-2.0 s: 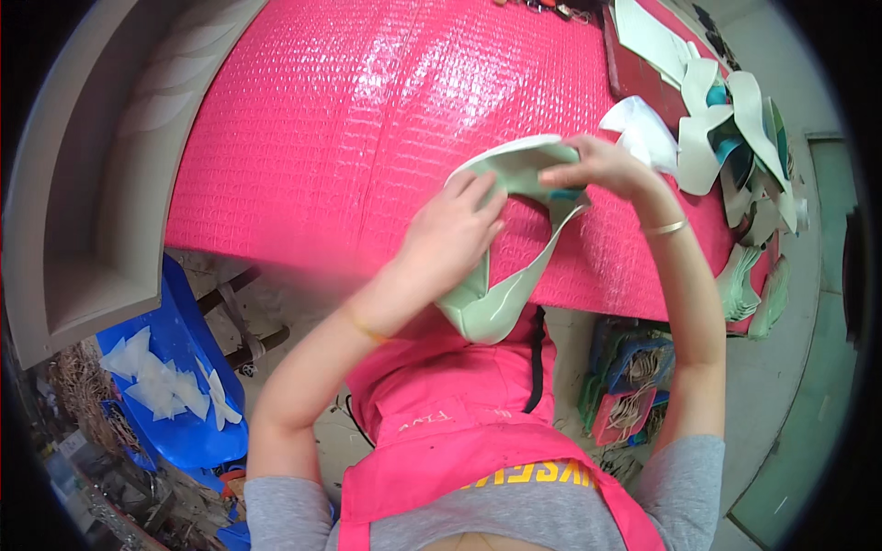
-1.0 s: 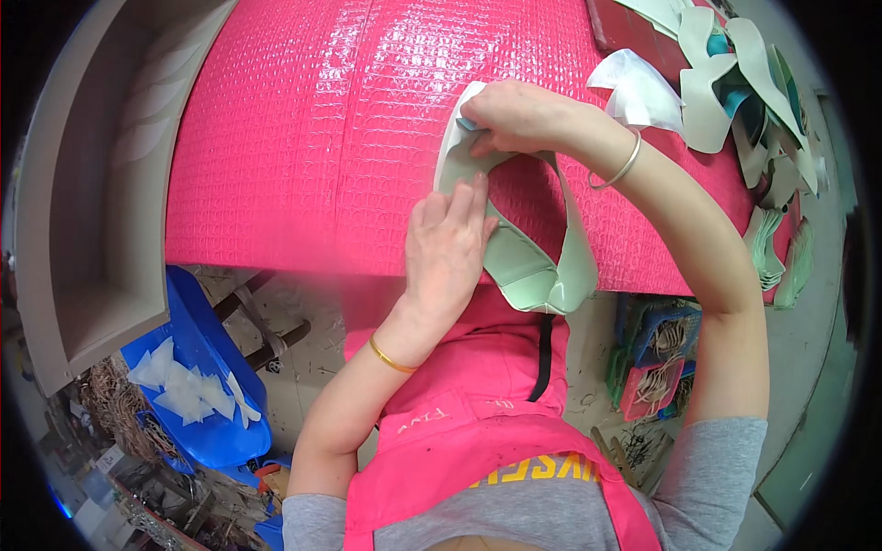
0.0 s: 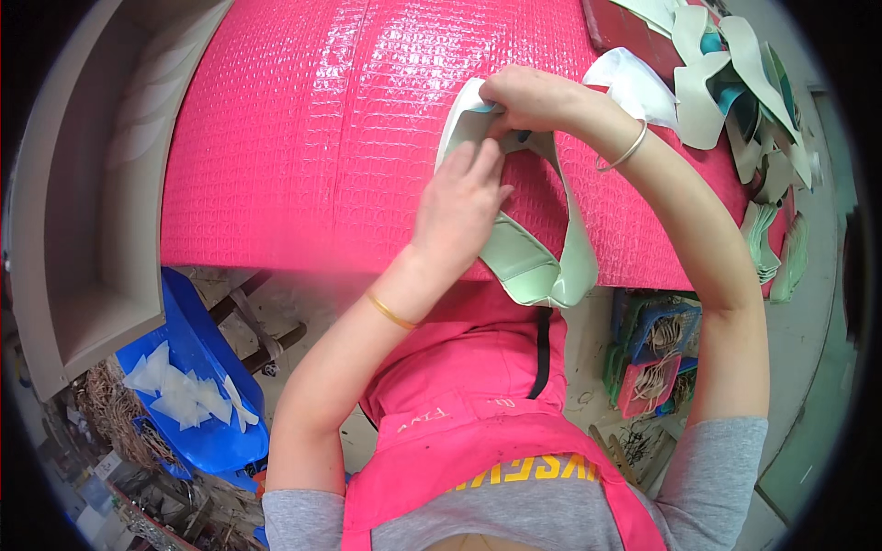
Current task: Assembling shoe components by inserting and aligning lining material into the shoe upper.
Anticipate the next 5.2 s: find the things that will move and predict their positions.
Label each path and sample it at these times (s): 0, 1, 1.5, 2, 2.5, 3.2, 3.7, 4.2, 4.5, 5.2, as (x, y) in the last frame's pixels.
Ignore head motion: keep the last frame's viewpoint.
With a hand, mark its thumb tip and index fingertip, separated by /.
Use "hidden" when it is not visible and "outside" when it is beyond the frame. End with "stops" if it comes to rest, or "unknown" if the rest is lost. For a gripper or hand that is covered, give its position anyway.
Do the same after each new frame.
mint green shoe upper: (510, 214) (522, 196) (537, 181) (565, 202) (510, 233) (508, 205) (512, 208) (512, 202) (521, 196) (525, 187)
left hand: (504, 186)/(503, 148) (514, 180)/(514, 151) (532, 171)/(528, 147) (586, 139)/(588, 127) (560, 145)/(551, 127) (496, 217)/(493, 180) (495, 214)/(492, 172) (490, 207)/(488, 165) (501, 186)/(505, 149) (512, 183)/(513, 149)
right hand: (497, 131)/(498, 105) (528, 126)/(524, 108) (559, 142)/(572, 127) (584, 193)/(575, 177) (565, 227)/(544, 207) (512, 165)/(513, 152) (501, 154)/(506, 136) (498, 138)/(518, 123) (499, 134)/(518, 119) (537, 140)/(541, 117)

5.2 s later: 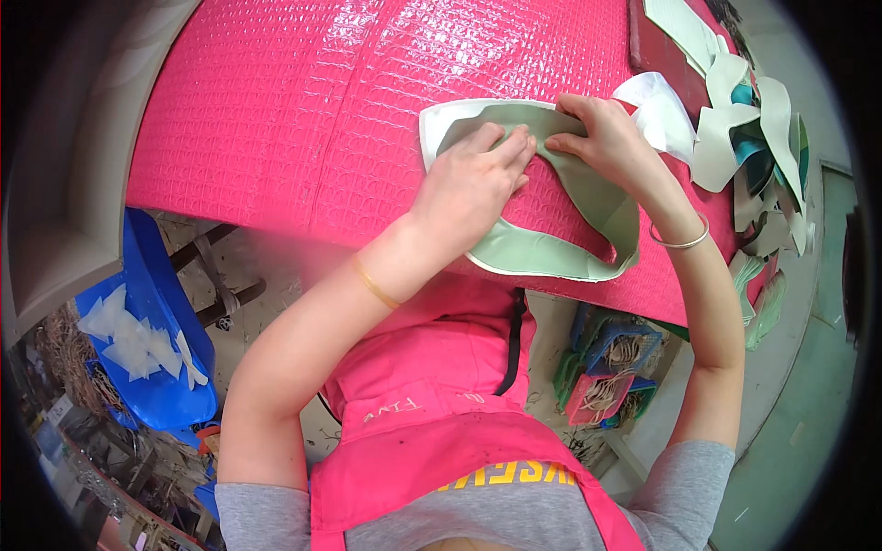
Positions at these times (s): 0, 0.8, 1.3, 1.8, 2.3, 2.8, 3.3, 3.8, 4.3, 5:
mint green shoe upper: (531, 186) (545, 182) (570, 196) (553, 207) (537, 191) (506, 159) (524, 152) (501, 177) (503, 164) (408, 186)
left hand: (520, 179)/(528, 144) (535, 182)/(550, 147) (531, 197)/(558, 168) (514, 207)/(553, 185) (516, 216)/(553, 192) (495, 104)/(511, 65) (559, 331)/(541, 321) (410, 253)/(424, 217) (458, 235)/(475, 204) (368, 173)/(336, 172)
right hand: (554, 141)/(563, 119) (572, 153)/(576, 119) (597, 229)/(610, 164) (577, 259)/(547, 206) (572, 256)/(566, 205) (523, 167)/(521, 112) (561, 150)/(545, 113) (516, 239)/(489, 191) (523, 133)/(502, 95) (450, 186)/(421, 137)

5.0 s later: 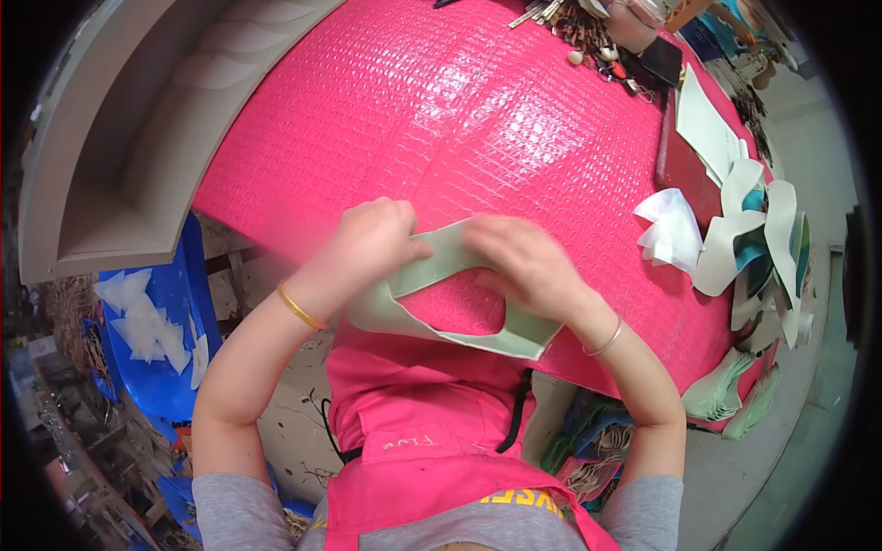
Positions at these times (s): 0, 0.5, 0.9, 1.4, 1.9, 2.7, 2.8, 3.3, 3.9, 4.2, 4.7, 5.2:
mint green shoe upper: (455, 269) (433, 273) (436, 273) (438, 277) (449, 274) (545, 240) (499, 182) (473, 202) (483, 208) (506, 232) (503, 257) (563, 240)
left hand: (423, 249)/(396, 241) (417, 257)/(388, 251) (413, 260)/(388, 252) (413, 253)/(396, 244) (415, 255)/(393, 247) (523, 241)/(532, 216) (464, 183)/(482, 179) (433, 175)/(450, 172) (473, 153)/(482, 160) (527, 158)/(527, 166) (541, 132)/(544, 159) (567, 285)/(546, 289)
right hand: (488, 275)/(475, 231) (474, 298)/(454, 247) (483, 304)/(458, 270) (454, 321)/(429, 280) (466, 301)/(445, 260) (639, 284)/(643, 236) (518, 261)/(523, 249) (453, 261)/(472, 271) (454, 270)/(477, 293) (483, 323)/(496, 332) (566, 327)/(610, 283) (622, 241)/(596, 229)

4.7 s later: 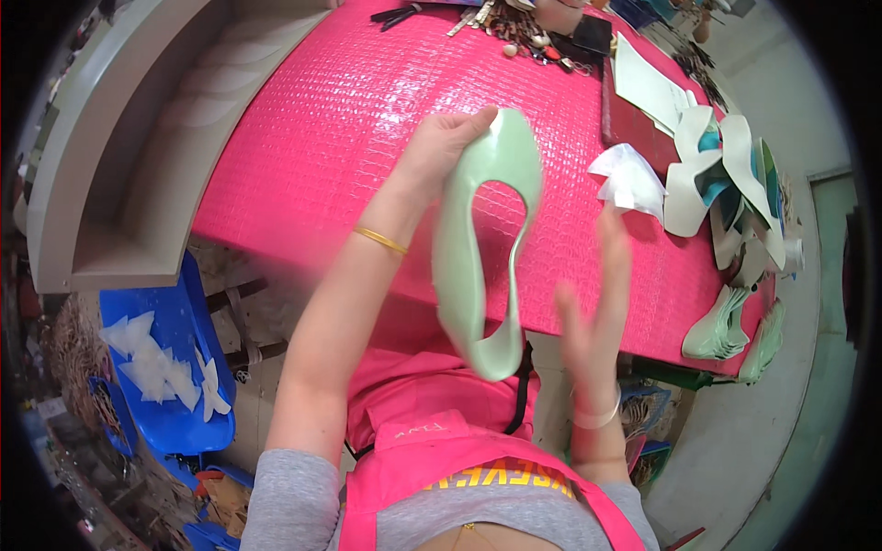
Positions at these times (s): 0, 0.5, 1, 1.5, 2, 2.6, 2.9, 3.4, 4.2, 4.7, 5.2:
mint green shoe upper: (480, 227) (526, 195) (501, 226) (507, 217) (453, 200) (432, 210) (506, 189) (532, 220) hidden hidden hidden
white shoe upper with teal lining: (744, 168) (744, 168) (744, 168) (744, 168) (744, 168) (744, 168) (744, 168) (744, 168) (744, 168) (769, 162) (763, 167)
left hand: (492, 111)/(501, 136) (537, 234)/(521, 245) (459, 333)/(454, 326) (431, 145)/(421, 111) (417, 151)/(434, 153) (410, 121)/(419, 132) (451, 178)/(459, 175) (432, 199)/(441, 189) (496, 254)/(505, 242) (587, 246)/(603, 231) (692, 184)/(680, 161)
right hand: (545, 274)/(576, 224) (577, 184)/(553, 180) (526, 178)/(515, 180) (523, 143)/(506, 166) (464, 232)/(481, 237) (480, 333)/(490, 327) (577, 259)/(591, 221) (587, 330)/(589, 325) (749, 272)/(754, 273) (786, 132)/(779, 123) (773, 141)/(769, 140)

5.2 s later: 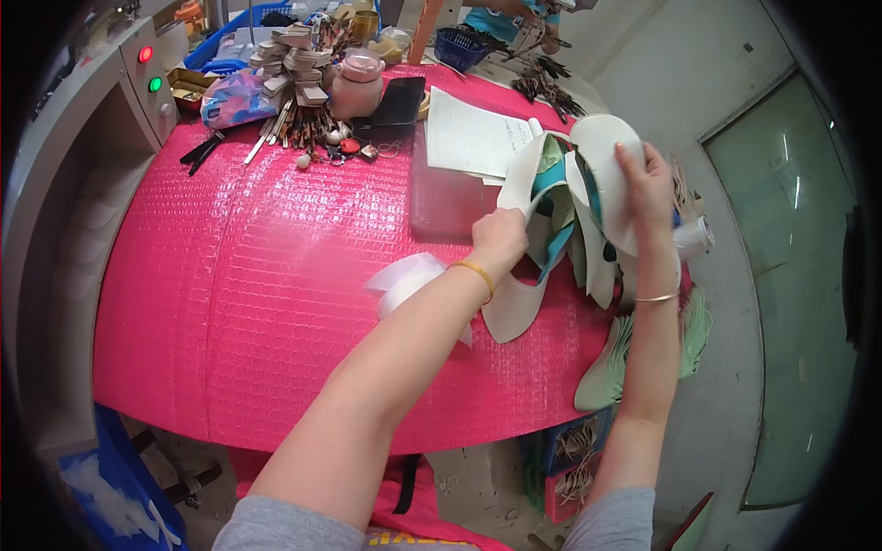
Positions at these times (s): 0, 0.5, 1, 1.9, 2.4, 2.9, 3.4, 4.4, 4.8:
white inside-out shoe upper: (524, 248) (436, 161) (344, 194) (278, 422) (324, 399) stops
white shoe upper with teal lining: (613, 179) (604, 208) stops
stack of translucent white toe pieces: (412, 285) (412, 285) (412, 285) (412, 285) (252, 290) (266, 309) (360, 238) (436, 291) (583, 315)
single translucent white toe piece: hidden hidden hidden hidden hidden hidden hidden (486, 325) (656, 353)
left hand: (528, 235)/(511, 213) (429, 86)/(420, 87) (303, 153)/(309, 146) (243, 477)/(250, 471) (170, 316)/(165, 288) (175, 331)/(198, 298) (270, 352)/(312, 293) (452, 349)/(450, 326) (546, 349)/(547, 344)
right hand: (620, 144)/(617, 143) (569, 171)/(595, 146) (407, 148)/(400, 161) (260, 416)/(240, 372) (195, 299)/(161, 245) (212, 268)/(217, 245) (425, 219)/(435, 216) (506, 316)/(502, 311) (680, 379)/(679, 369)

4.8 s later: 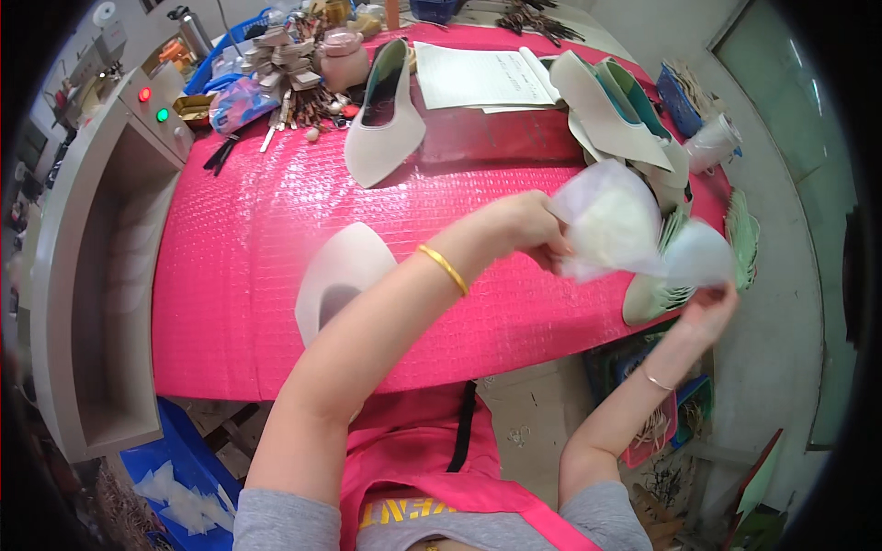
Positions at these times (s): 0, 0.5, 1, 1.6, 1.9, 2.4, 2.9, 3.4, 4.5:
white inside-out shoe upper: (342, 282) (342, 282) (342, 282) (311, 394) (304, 399) (295, 393) (304, 418) (308, 410) (300, 415)
stack of translucent white toe pieces: (608, 220) (495, 212) (486, 211) stops
single translucent white toe piece: (697, 256) (641, 268) (439, 282) (355, 333) (319, 354) (365, 296) (318, 372) (322, 366) (306, 368)
left hand: (566, 251)/(569, 249) (487, 213)/(458, 209) (434, 265)/(437, 269) (306, 377)/(283, 347) (281, 355)/(303, 363) (325, 391)/(333, 365) (280, 375)/(304, 381) (296, 372)/(293, 386) (299, 419)/(290, 395)
right hand: (728, 282)/(725, 272) (689, 270)/(683, 262) (481, 266)/(484, 243) (375, 326)/(354, 330) (339, 337)/(339, 343) (355, 315)/(336, 325) (337, 353)/(345, 365) (343, 350)/(359, 356) (339, 393)/(316, 363)

